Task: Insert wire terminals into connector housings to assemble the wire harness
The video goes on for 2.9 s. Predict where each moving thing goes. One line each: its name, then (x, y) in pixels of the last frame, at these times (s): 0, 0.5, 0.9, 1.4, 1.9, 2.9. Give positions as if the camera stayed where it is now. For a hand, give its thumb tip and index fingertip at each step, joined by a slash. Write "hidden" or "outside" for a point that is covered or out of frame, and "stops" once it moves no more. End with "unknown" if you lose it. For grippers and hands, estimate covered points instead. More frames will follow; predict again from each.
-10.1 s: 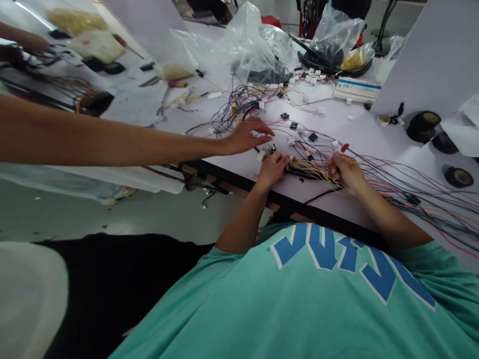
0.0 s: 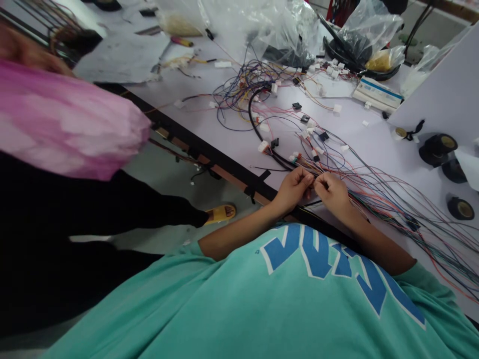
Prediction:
yellow wire with red end connectors: (314, 182) (312, 179) (309, 178) (300, 177) (298, 191) (300, 178)
left hand: (318, 174)/(309, 183) (313, 170)/(306, 179) (313, 170)/(307, 177) (293, 166)/(290, 171) (285, 199)/(284, 197) (294, 173)/(287, 172)
right hand: (316, 183)/(319, 188) (315, 181)/(314, 186) (310, 185)/(306, 184) (306, 185)/(302, 185) (309, 182)/(306, 186) (307, 181)/(302, 182)

